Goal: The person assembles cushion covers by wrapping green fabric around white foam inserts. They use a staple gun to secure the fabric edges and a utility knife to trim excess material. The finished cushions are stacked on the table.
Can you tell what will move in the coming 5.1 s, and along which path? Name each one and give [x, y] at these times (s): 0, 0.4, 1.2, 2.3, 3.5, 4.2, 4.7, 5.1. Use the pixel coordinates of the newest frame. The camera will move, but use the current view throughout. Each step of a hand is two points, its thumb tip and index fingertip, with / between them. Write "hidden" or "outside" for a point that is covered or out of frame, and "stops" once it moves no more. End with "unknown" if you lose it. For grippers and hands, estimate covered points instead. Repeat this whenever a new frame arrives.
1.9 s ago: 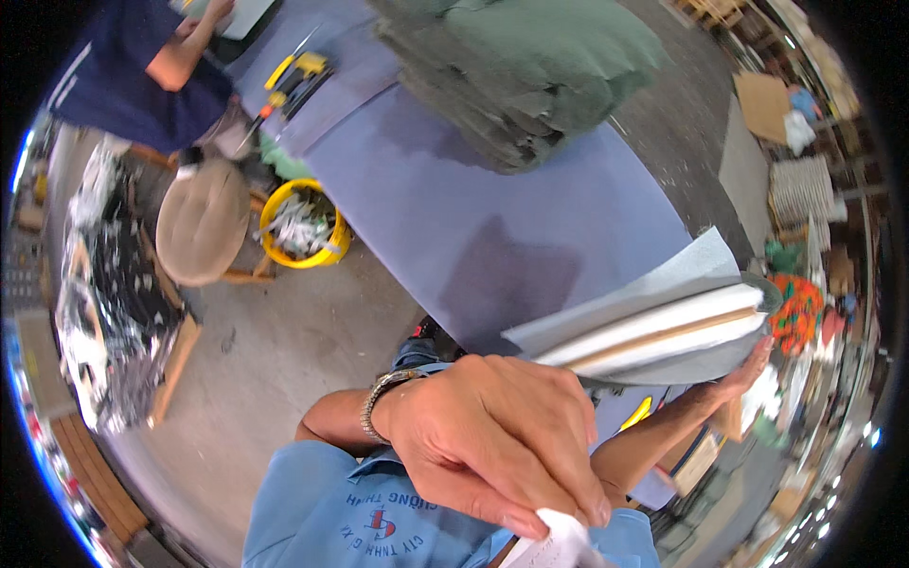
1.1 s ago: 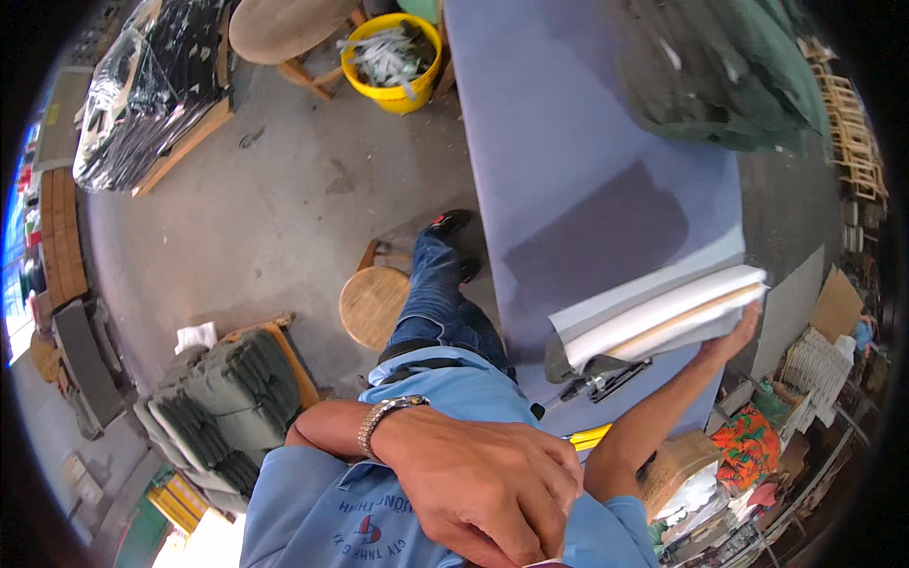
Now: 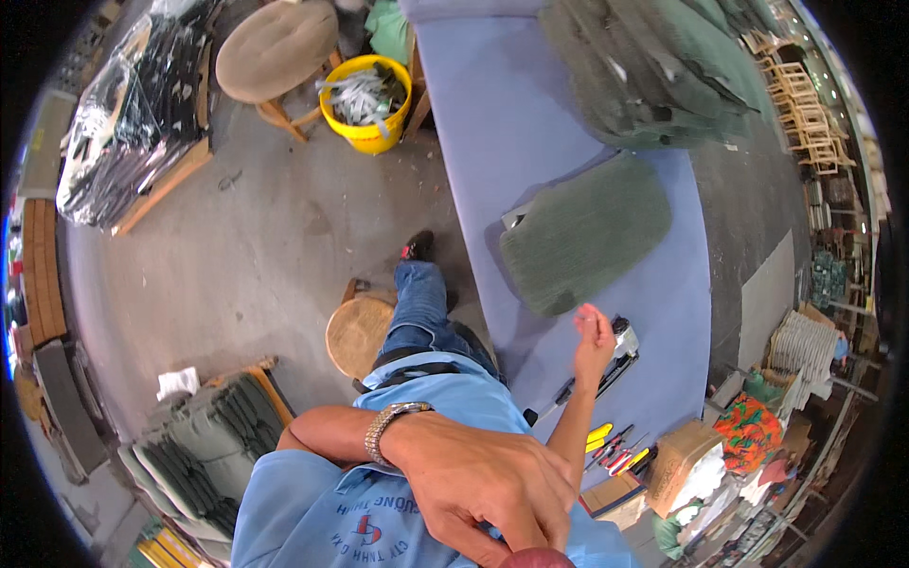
green fabric-covered foam cushion: [585, 234] [585, 234] [585, 234] [585, 234] [585, 234] [585, 234] [545, 194] [570, 207]
left hand: outside [402, 502]/[446, 506] [222, 110]/[240, 116] [285, 25]/[300, 25] unknown
right hand: [586, 318]/[582, 309] [573, 229]/[563, 222] [475, 60]/[498, 49] [474, 64]/[494, 51] [455, 250]/[455, 233] [551, 346]/[555, 340] [555, 336]/[566, 331] [560, 338]/[566, 330]

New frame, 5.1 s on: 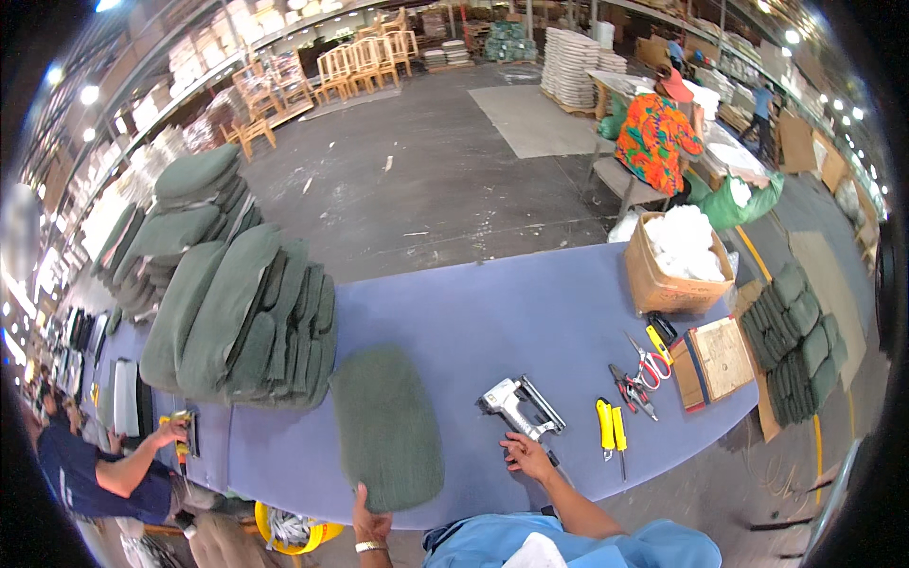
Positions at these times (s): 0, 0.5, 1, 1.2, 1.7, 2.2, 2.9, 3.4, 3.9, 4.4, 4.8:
green fabric-covered foam cushion: [388, 426] [404, 431] [444, 426] [446, 432] [445, 425] [443, 422] [429, 454] [438, 431] [454, 439] [466, 433] [443, 426]
left hand: [361, 486]/[368, 478] [427, 510]/[400, 490] [463, 530]/[426, 498] [439, 510]/[403, 480] [414, 458]/[390, 434] [418, 406]/[414, 401] [376, 447]/[398, 447] [400, 398]/[414, 407] [449, 348]/[454, 333] [472, 340]/[478, 334] [442, 333]/[448, 334]
right hand: [509, 447]/[505, 436] [497, 402]/[493, 397] [460, 334]/[461, 323] [458, 333]/[457, 324] [442, 329]/[443, 330] [438, 339]/[440, 337] [431, 386]/[434, 356] [441, 345]/[450, 344] [461, 345]/[460, 359] [484, 338]/[479, 348] [454, 331]/[455, 340]

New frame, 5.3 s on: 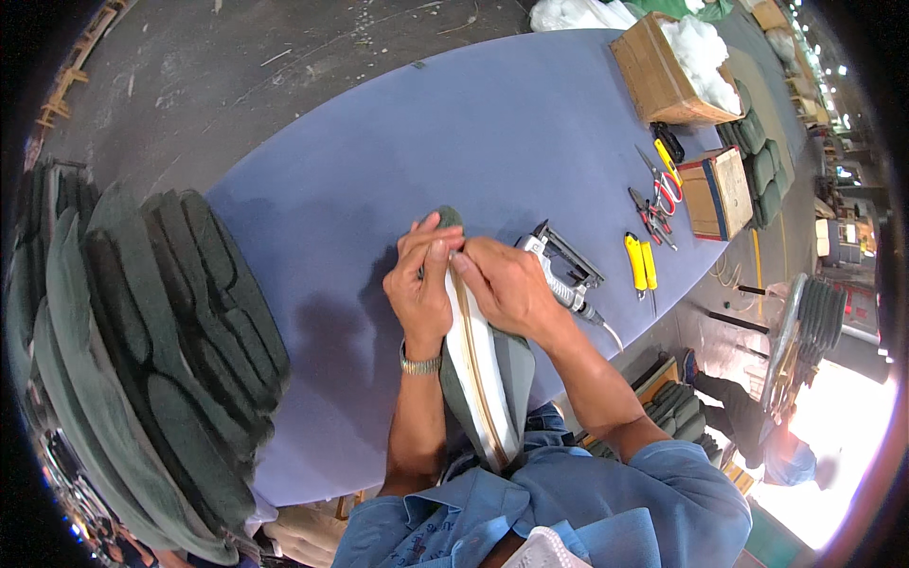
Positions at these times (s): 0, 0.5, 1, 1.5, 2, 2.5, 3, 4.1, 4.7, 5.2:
green fabric-covered foam cushion: [476, 345] [449, 336] [435, 343] [443, 337] [451, 345] [454, 348] [448, 340] [426, 331] [453, 337] [448, 337]
silver pneumatic staple gun: [561, 267] [561, 267] [561, 267] [561, 267] [561, 267] [559, 233] [510, 261] [481, 252] stops
left hand: [440, 237]/[457, 236] [419, 270]/[434, 264] [343, 229]/[366, 215] [430, 214]/[449, 204] [436, 226]/[441, 198] [437, 245]/[430, 207] [442, 266]/[424, 208] [403, 235]/[423, 207] [420, 181]/[455, 222] [413, 181]/[448, 219]
right hand: [458, 261]/[471, 265] [459, 213]/[436, 206] [408, 234]/[396, 214] [432, 259]/[438, 217] [555, 302]/[559, 261] [557, 257]/[555, 232] [520, 295]/[477, 221] [494, 287]/[439, 221] [489, 291]/[436, 219] [483, 293]/[439, 218]

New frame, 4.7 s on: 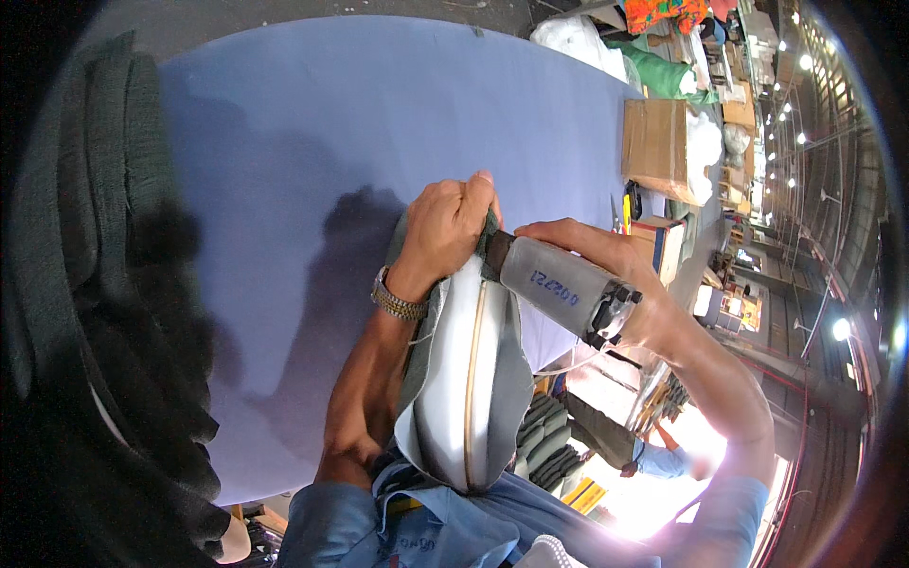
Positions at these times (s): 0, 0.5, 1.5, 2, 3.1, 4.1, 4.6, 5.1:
green fabric-covered foam cushion: [467, 355] [459, 353] [630, 542] [600, 506] [610, 459] [624, 473] [498, 431] [416, 461]
silver pneumatic staple gun: [560, 287] [548, 282] [540, 325] stops
left hand: [488, 172]/[487, 225] [476, 166]/[481, 220] [702, 504]/[638, 522] [665, 531]/[657, 498] [638, 469]/[658, 482] [654, 460]/[637, 461] [673, 513]/[611, 509] outside/[387, 567]
right hand: [557, 326]/[525, 234] [543, 324]/[519, 230] [633, 301]/[639, 265] [718, 445]/[650, 436] [734, 366]/[662, 365] [736, 410]/[663, 418] [466, 337]/[434, 315] [453, 277]/[427, 269]

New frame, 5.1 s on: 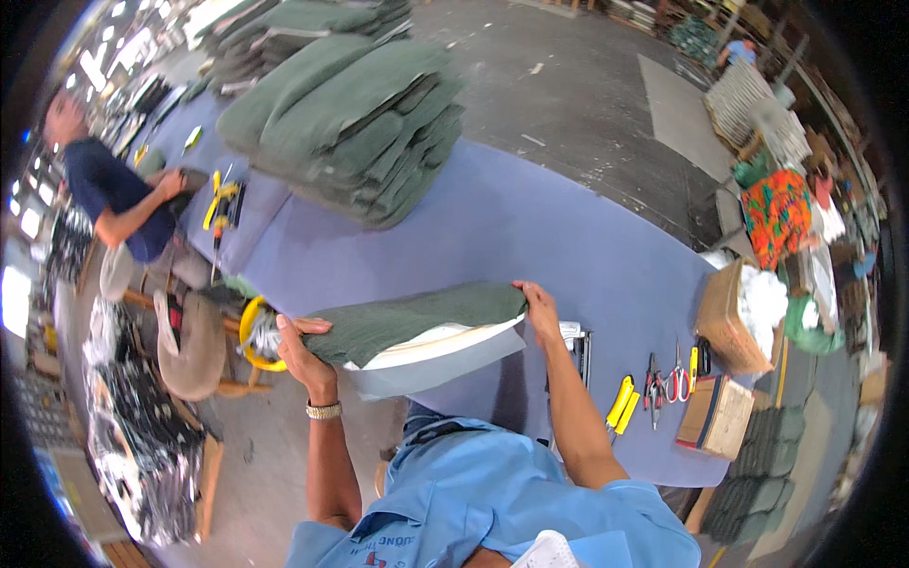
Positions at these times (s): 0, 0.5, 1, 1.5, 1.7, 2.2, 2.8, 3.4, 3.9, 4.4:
green fabric-covered foam cushion: [419, 335] [425, 374] [422, 372] [432, 371] [431, 373] [443, 372] [441, 375] [455, 382] [418, 383] [425, 358]
left hand: [276, 320]/[320, 332] [268, 384]/[291, 391] [268, 375]/[289, 387] [354, 355]/[354, 343] [463, 357]/[484, 334] [477, 360]/[501, 336] [499, 352]/[503, 340] [497, 340]/[494, 339] [493, 332]/[489, 322] [292, 357]/[329, 354]
right hand: [523, 284]/[513, 285] [524, 315]/[516, 304] [522, 327]/[518, 309] [518, 336]/[521, 309] [520, 342]/[524, 314] [518, 344]/[525, 316] [525, 347]/[529, 319] [515, 366]/[524, 355] [515, 326]/[520, 307] [524, 302]/[527, 287]

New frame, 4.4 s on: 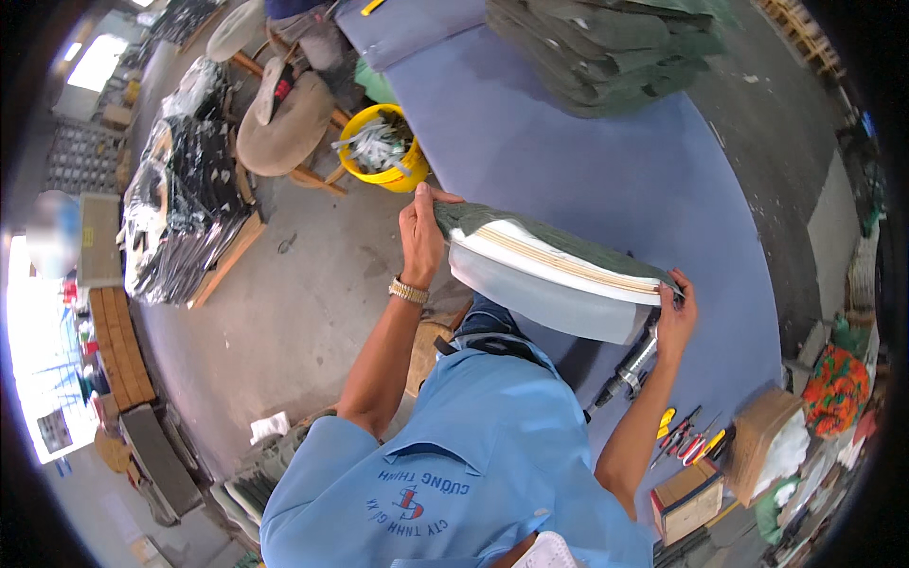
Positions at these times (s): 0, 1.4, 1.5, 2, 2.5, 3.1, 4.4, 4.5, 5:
green fabric-covered foam cushion: [554, 270] [583, 295] [583, 298] [590, 325] [609, 334] [608, 327] [619, 343] [619, 343] [611, 335]
left hand: [420, 184]/[459, 203] [461, 253]/[462, 265] [479, 262]/[472, 270] [649, 343]/[672, 302] [661, 324]/[666, 316] [633, 272]/[629, 277] [653, 319]/[649, 319] [653, 323]/[649, 321] [643, 353]/[652, 346]
right hand: [662, 285]/[671, 273] [695, 260]/[681, 265] [690, 264]/[682, 265] [683, 301]/[691, 297] [670, 321]/[692, 306] [643, 318]/[696, 291] [666, 341]/[673, 338] [666, 342]/[671, 341] [663, 351]/[667, 350]

